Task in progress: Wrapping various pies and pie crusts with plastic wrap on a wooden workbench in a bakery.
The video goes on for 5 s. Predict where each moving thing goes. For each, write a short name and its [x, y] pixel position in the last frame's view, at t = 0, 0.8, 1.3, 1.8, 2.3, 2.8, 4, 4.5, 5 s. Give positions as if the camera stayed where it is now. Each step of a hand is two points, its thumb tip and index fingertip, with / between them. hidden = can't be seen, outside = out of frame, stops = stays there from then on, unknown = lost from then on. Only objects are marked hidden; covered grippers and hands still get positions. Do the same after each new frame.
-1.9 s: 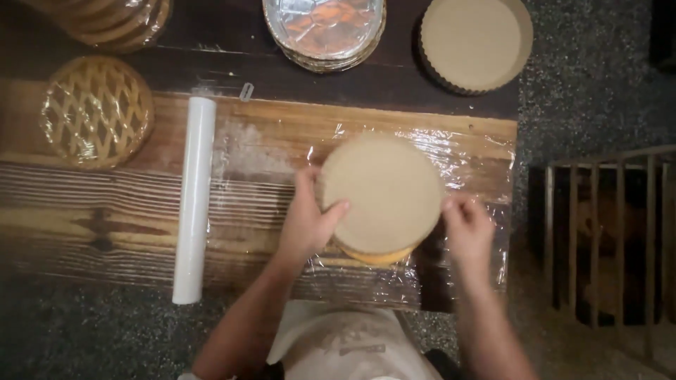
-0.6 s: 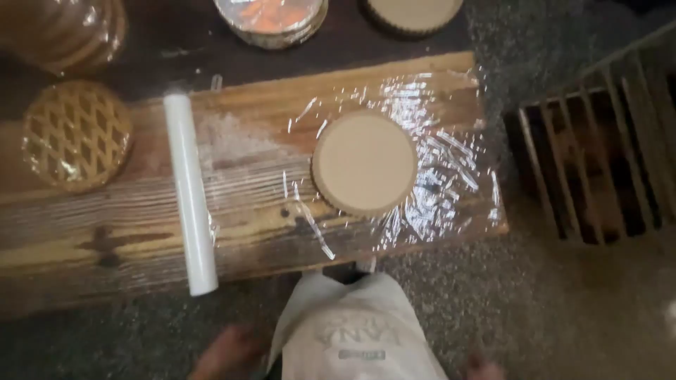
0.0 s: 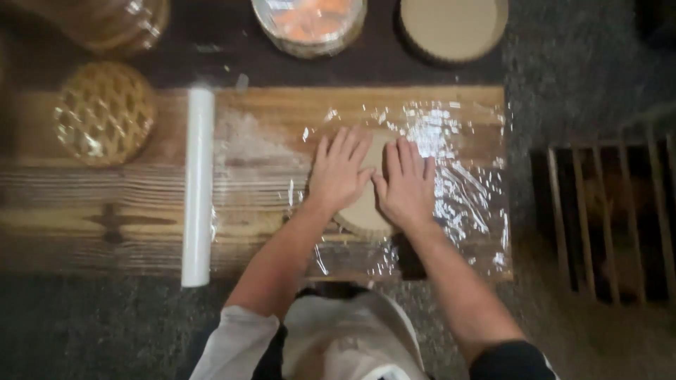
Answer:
white roll of plastic wrap: [198, 187] [165, 188] [148, 181] [143, 179] [147, 175] [137, 172] [130, 166] [135, 162] [126, 158]
small razor blade: [242, 82] [234, 84] [220, 75] hidden hidden hidden [231, 86] stops
left hand: [374, 165]/[368, 131] [190, 168]/[178, 130] [177, 164]/[162, 128] [177, 163]/[163, 126] [180, 168]/[172, 122] [178, 162]/[169, 121] [181, 159]/[174, 119] [178, 166]/[173, 121] [179, 161]/[156, 117]
right hand: [374, 171]/[389, 142] [245, 99]/[252, 78] [225, 76]/[255, 79] [237, 80]/[249, 75] [265, 125]/[270, 120] [240, 117]/[252, 118] [238, 84]/[244, 81] [228, 114]/[238, 91] [222, 110]/[229, 87]

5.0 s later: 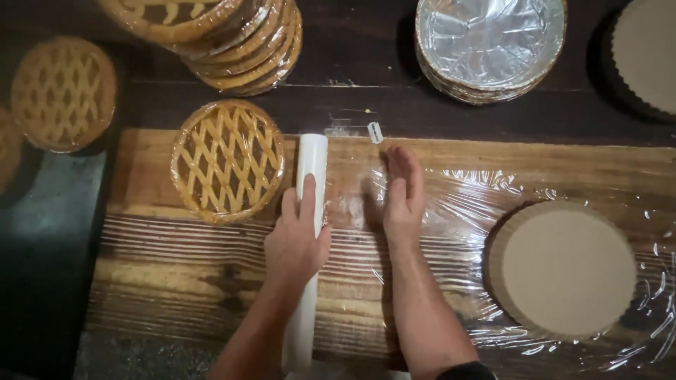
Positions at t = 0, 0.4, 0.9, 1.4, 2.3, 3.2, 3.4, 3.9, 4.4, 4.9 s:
white roll of plastic wrap: [305, 251] [319, 247] [319, 247] [319, 247] [306, 270] [351, 246] stops
sheet of clear plastic wrap: [533, 262] [533, 262] [533, 262] [533, 262] [539, 273] [610, 269] [601, 276] [595, 265] [586, 268] [542, 264]
left hand: [329, 229]/[309, 177] [364, 201]/[380, 182] [369, 183]/[392, 161] [365, 182]/[377, 158] [317, 265]/[330, 230] [549, 160]/[550, 156] [617, 175]/[603, 178] [629, 141]/[607, 133] outside [562, 177]/[575, 193]
right hand: [399, 177]/[407, 148] [378, 195]/[392, 157] [331, 315]/[330, 292] outside/[433, 375] [363, 360]/[382, 342] outside outside/[611, 372] outside outside outside/[587, 368]

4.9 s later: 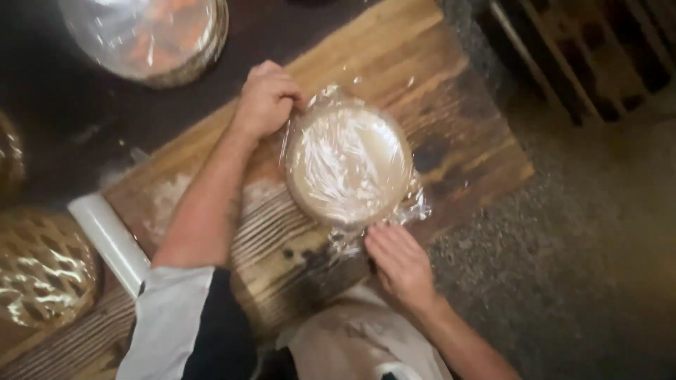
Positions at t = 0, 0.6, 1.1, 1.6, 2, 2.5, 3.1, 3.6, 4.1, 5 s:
sheet of clear plastic wrap: [353, 169] [358, 171] [349, 171] [356, 173] [356, 172] [362, 179] [362, 171] [367, 166] [361, 170] [358, 162]
left hand: [287, 101]/[305, 107] [277, 143]/[285, 125] [339, 156]/[341, 146] [296, 107]/[287, 104] [309, 107]/[314, 85] [387, 181]/[357, 135] [397, 208]/[359, 138] [396, 208]/[359, 139] [355, 223]/[325, 184] [368, 189]/[330, 150]
right hand: [373, 258]/[366, 245] [443, 147]/[438, 158] [339, 142]/[333, 131] [342, 155]/[334, 141] [343, 157]/[335, 141] [390, 134]/[390, 126] [426, 212]/[434, 187] [430, 210]/[439, 222] [361, 158]/[356, 161] [369, 217]/[364, 165]

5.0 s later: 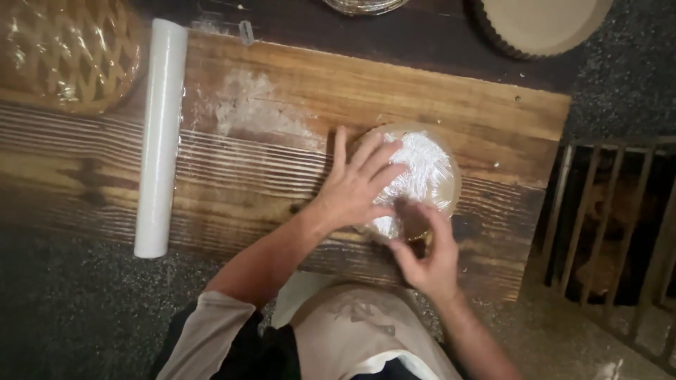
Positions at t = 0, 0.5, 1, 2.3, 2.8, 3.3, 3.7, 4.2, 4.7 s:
lattice pie in brown paper mold: [401, 182] [396, 185] [372, 182] [61, 57] stops
white roll of plastic wrap: [161, 138] [161, 138] [161, 138] [163, 144] [167, 158] [301, 168] [425, 177] [463, 181] [473, 188]
sheet of clear plastic wrap: [401, 182] [397, 187] [368, 187] hidden hidden hidden hidden hidden hidden
left hand: [402, 212]/[405, 162] [385, 168]/[358, 142] [288, 176]/[291, 155] [154, 240]/[111, 219] [154, 248]/[155, 242] [353, 265]/[349, 274] [483, 281]/[481, 290] [551, 320]/[532, 326] [500, 215]/[509, 167]
right hand: [388, 234]/[420, 195] [406, 216]/[452, 172] [394, 148]/[396, 119] [171, 23]/[182, 16] [179, 80]/[154, 39] [370, 92]/[372, 89] [519, 114]/[517, 103] [580, 118]/[586, 107] [614, 140]/[635, 119]

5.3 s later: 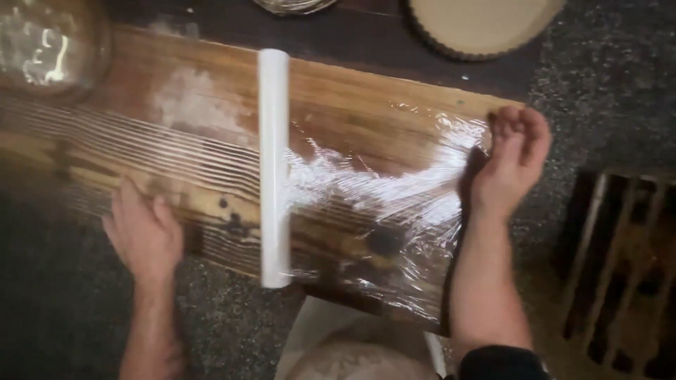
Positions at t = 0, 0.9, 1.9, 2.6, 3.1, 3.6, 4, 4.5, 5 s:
white roll of plastic wrap: [275, 169] [302, 160] [283, 160] [205, 142] [176, 150] [167, 147] [194, 142] [231, 132] [107, 129]
left hand: [167, 204]/[133, 179] [317, 180]/[279, 133] [280, 189]/[256, 157] [208, 156]/[182, 134] [195, 162]/[158, 137] [194, 165]/[170, 146] [191, 165]/[166, 138] [192, 175]/[169, 141] [115, 171]/[111, 136]
right hand: [514, 132]/[524, 116] [499, 130]/[508, 108] [499, 135]/[508, 114] [531, 133]/[526, 117] [596, 161]/[565, 126] [573, 170]/[538, 147] [477, 199]/[502, 162] [444, 230]/[486, 195] [362, 154]/[372, 133]

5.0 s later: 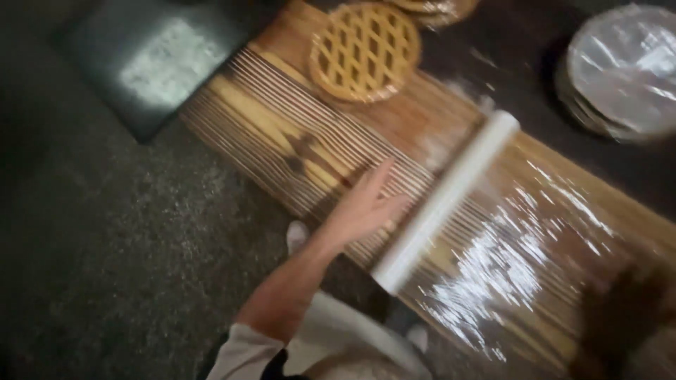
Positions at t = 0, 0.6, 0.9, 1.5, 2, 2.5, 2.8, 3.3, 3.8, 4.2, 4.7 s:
lattice pie in foil pan: hidden outside outside [183, 28] [220, 48] [451, 181] [445, 190] [455, 188] [449, 202] stops
left hand: [398, 192]/[387, 155] outside outside outside [145, 28]/[158, 7] [392, 160]/[413, 167] [339, 61]/[340, 70] [415, 196]/[450, 176] [417, 227]/[452, 198] [417, 225]/[448, 199] [426, 217]/[451, 198]
right hand: [603, 273]/[638, 263] [212, 87]/[218, 87] [196, 15]/[204, 33] [219, 42]/[223, 36] [280, 31]/[289, 16] [521, 208]/[521, 191] [577, 268]/[580, 269] [495, 168]/[513, 144] [485, 165]/[501, 150] [501, 157]/[510, 166] [524, 183]/[526, 193]

